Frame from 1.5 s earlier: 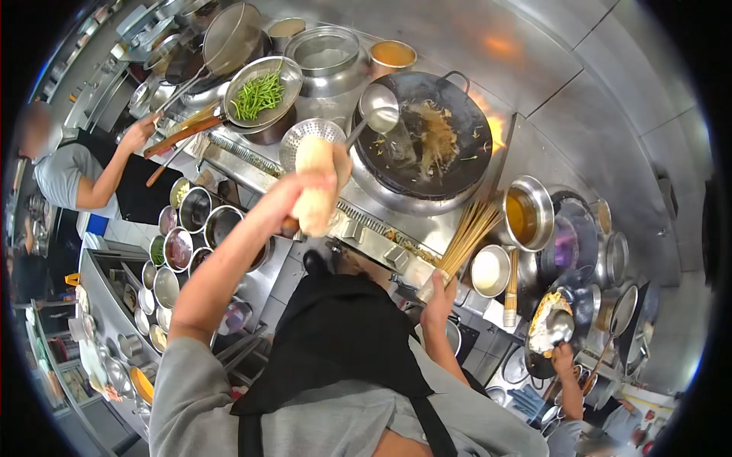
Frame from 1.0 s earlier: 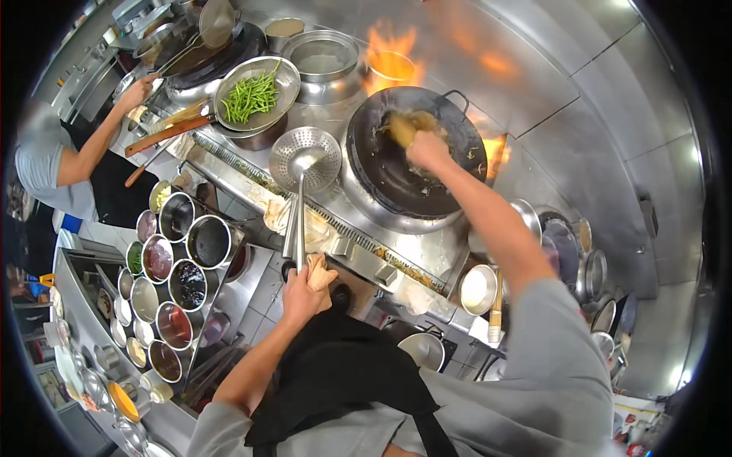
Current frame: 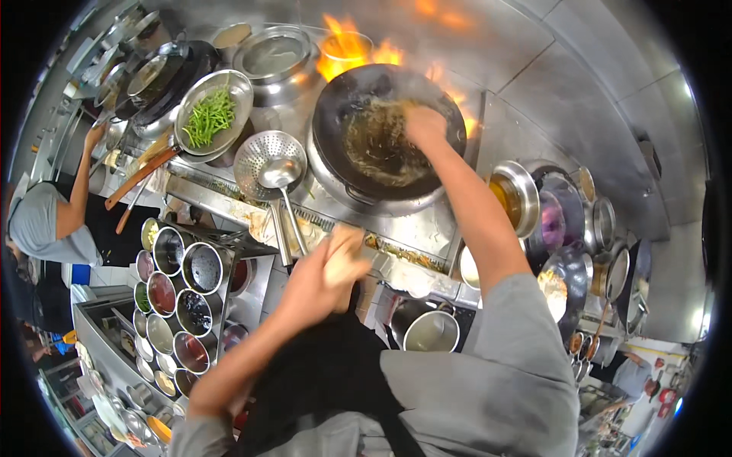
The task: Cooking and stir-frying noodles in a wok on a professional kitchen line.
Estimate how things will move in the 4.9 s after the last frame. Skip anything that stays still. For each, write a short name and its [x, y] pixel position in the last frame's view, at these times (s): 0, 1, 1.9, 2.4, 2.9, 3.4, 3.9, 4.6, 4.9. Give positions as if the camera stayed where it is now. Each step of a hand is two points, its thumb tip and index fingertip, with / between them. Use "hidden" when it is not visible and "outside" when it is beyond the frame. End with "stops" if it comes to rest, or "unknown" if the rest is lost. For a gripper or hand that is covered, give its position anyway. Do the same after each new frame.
bamboo wok brush: [406, 112] [437, 151] [417, 145] [368, 128] [391, 120] [419, 111] [420, 128] [377, 111] [441, 150]
folded peach cloth: [344, 258] [365, 205] [329, 262] [373, 201] [374, 206] [309, 258] [359, 220] [367, 206] [367, 209]
left hand: [354, 273]/[344, 239] [356, 219]/[356, 200] [343, 263]/[334, 244] [364, 212]/[366, 197] [362, 218]/[365, 202] [325, 255]/[315, 237] [356, 229]/[350, 208] [359, 216]/[359, 201] [360, 217]/[360, 203]
right hand: [410, 125]/[414, 121] [456, 171]/[455, 162] [438, 165]/[439, 150] [377, 143]/[389, 141] [396, 141]/[405, 142] [416, 129]/[423, 126] [428, 147]/[430, 143] [380, 130]/[384, 130] [456, 175]/[458, 162]

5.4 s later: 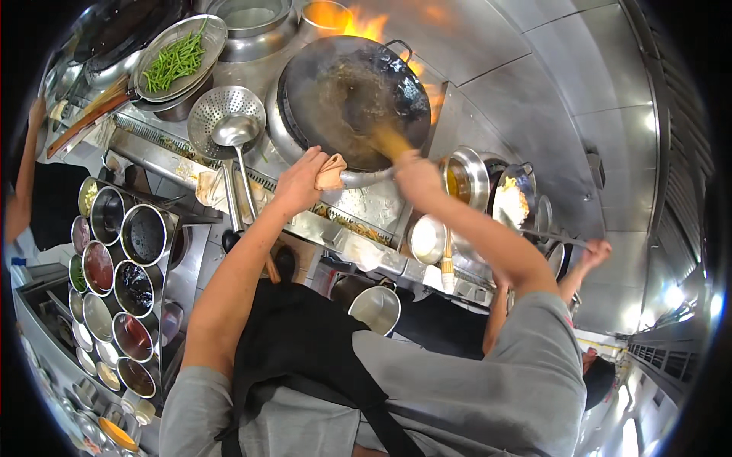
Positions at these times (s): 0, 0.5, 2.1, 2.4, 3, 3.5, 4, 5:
bamboo wok brush: [392, 144] [351, 130] [344, 65] [326, 63] [346, 79] [385, 91] [359, 104] [341, 117]
folded peach cloth: [331, 173] [267, 234] [225, 249] [213, 279] [235, 270] [267, 204] [334, 171] [272, 263]
large black wok: [356, 105] [341, 105] [341, 105] [341, 105] [341, 105] [341, 105] [351, 101] [362, 105]
left hand: [324, 182]/[327, 158] [272, 228]/[277, 221] [240, 240]/[233, 224] [226, 276]/[212, 256] [253, 268]/[237, 244] [277, 224]/[267, 201] [324, 182]/[325, 166] [290, 258]/[276, 235]
right hand: [412, 170]/[413, 159] [377, 134]/[379, 133] [321, 42]/[327, 35] [328, 48]/[334, 43] [362, 71]/[365, 63] [401, 101]/[401, 94] [383, 122]/[380, 110] [357, 141]/[357, 130]

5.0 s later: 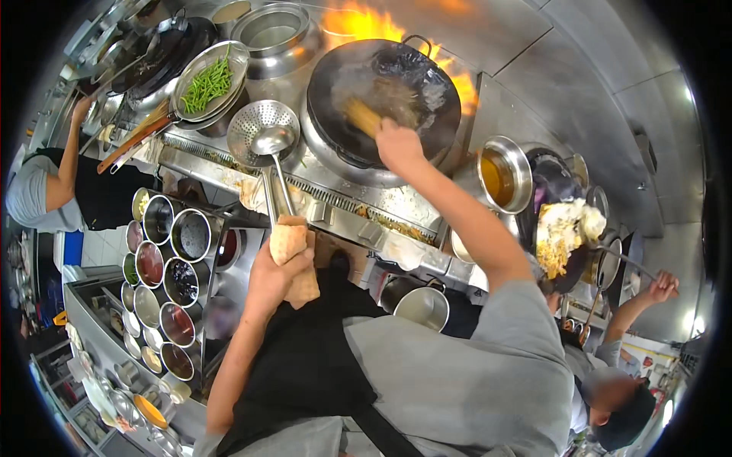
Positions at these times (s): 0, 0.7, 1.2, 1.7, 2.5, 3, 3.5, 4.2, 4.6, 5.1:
bamboo wok brush: [366, 119] [380, 139] [364, 110] [439, 59] [350, 107] [355, 82] [391, 83] [434, 186] [425, 173] [417, 159]
folded peach cloth: [294, 258] [347, 165] [350, 171] [344, 164] [336, 163] [340, 163] [342, 160] [313, 150] [375, 104] [347, 121]
large black wok: [384, 104] [377, 105] [381, 103] [380, 100] [379, 102] [381, 104] [384, 104] [375, 111] [422, 85] [423, 105]
left hand: [310, 253]/[300, 232] [353, 160]/[346, 160] [350, 164]/[341, 159] [353, 158]/[342, 158] [343, 158]/[339, 157] [348, 157]/[342, 154] [347, 155]/[344, 155] [327, 149]/[314, 139] [391, 108]/[351, 76] [356, 146]/[333, 122]
right hand: [385, 141]/[383, 130] [410, 168]/[407, 158] [386, 148]/[385, 135] [443, 84]/[452, 84] [367, 142]/[368, 133] [361, 107]/[363, 110] [397, 106]/[401, 105] [438, 215]/[444, 199] [417, 204]/[429, 183] [416, 194]/[431, 172]

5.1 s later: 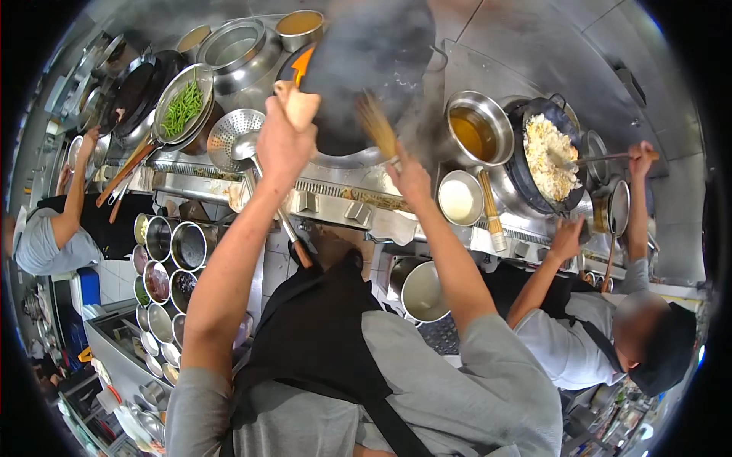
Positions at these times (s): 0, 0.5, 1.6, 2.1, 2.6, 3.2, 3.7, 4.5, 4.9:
bamboo wok brush: [380, 129] [404, 175] hidden hidden [397, 188] [397, 188] [397, 188] [413, 180] [363, 103]
folded peach cloth: [297, 106] [287, 158] [175, 259] [139, 256] [103, 252] [256, 212] [262, 229] [285, 195] [311, 144]
large black wok: [368, 75] [327, 96] [346, 89] stops
long steel ladle with wooden grip: [260, 171] [260, 171] [242, 64] [271, 24] [250, 62] [292, 90] [284, 150] [261, 178] [261, 178]
left hand: [311, 126]/[285, 111] [292, 149]/[284, 147] [180, 276]/[186, 239] [60, 366]/[78, 368] [109, 272]/[108, 236] [259, 209]/[270, 203] [269, 216]/[283, 218] [280, 168]/[295, 180] [309, 129]/[313, 137]
right hand: [392, 165]/[403, 142] [371, 214]/[383, 195] [245, 66]/[242, 71] [263, 42]/[263, 45] [251, 73]/[249, 76] [339, 137]/[332, 133] [334, 246]/[340, 240] [408, 203]/[423, 200] [399, 148]/[401, 134]

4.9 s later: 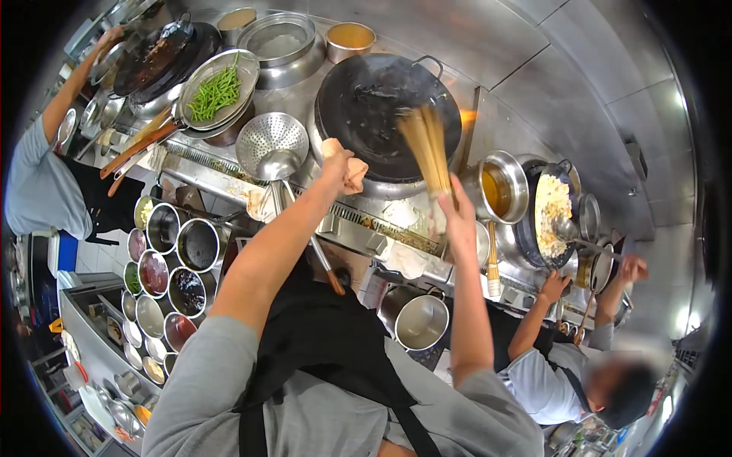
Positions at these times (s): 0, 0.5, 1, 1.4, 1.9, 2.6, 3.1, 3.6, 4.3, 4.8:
bamboo wok brush: [430, 154] [355, 103] [362, 81] [393, 80] [430, 63] [421, 103] [425, 71] [441, 101] [435, 92] [406, 146]
folded peach cloth: [347, 166] [347, 173] [355, 175] [352, 172] [314, 232] [352, 181] [353, 180] [360, 179] [353, 176] [352, 178]
left hand: [348, 150]/[349, 159] [358, 167]/[354, 172] [364, 171]/[361, 172] [364, 166]/[360, 169] [327, 224]/[328, 215] [359, 176]/[353, 174] stops
right hand: [440, 197]/[442, 182] [374, 130]/[377, 128] [368, 116]/[377, 116] [382, 109]/[394, 104] [427, 99]/[435, 92] [441, 121]/[441, 114] [434, 105]/[436, 93] [435, 126]/[441, 119] [431, 125]/[442, 116] [429, 177]/[424, 164]

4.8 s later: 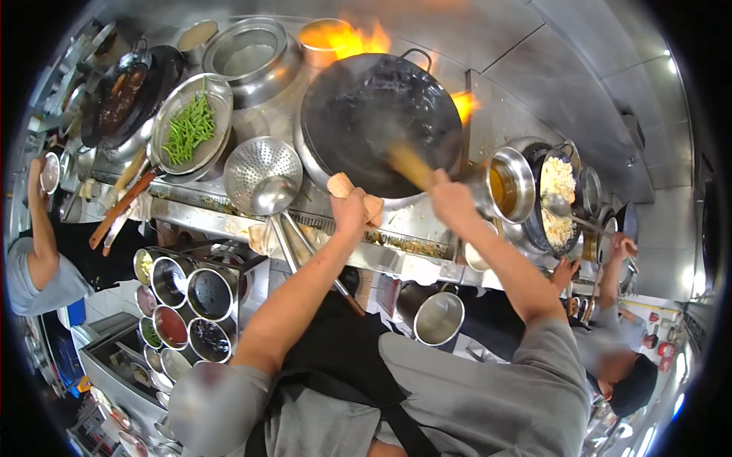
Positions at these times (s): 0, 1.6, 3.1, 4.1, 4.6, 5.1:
bamboo wok brush: [413, 167] [367, 130] [380, 172] [351, 140] [426, 82] [424, 159]
folded peach cloth: [356, 197] [347, 184] [349, 196] [353, 195] [353, 195] [361, 199]
left hand: [363, 192]/[355, 190] [356, 177]/[350, 180] [358, 191]/[353, 189] [361, 189]/[354, 187] [364, 191]/[356, 189] [366, 194]/[357, 190]
right hand: [436, 189]/[430, 174] [379, 142]/[382, 135] [408, 194]/[403, 180] [371, 156]/[371, 137] [423, 110]/[436, 104] [438, 178]/[434, 168]

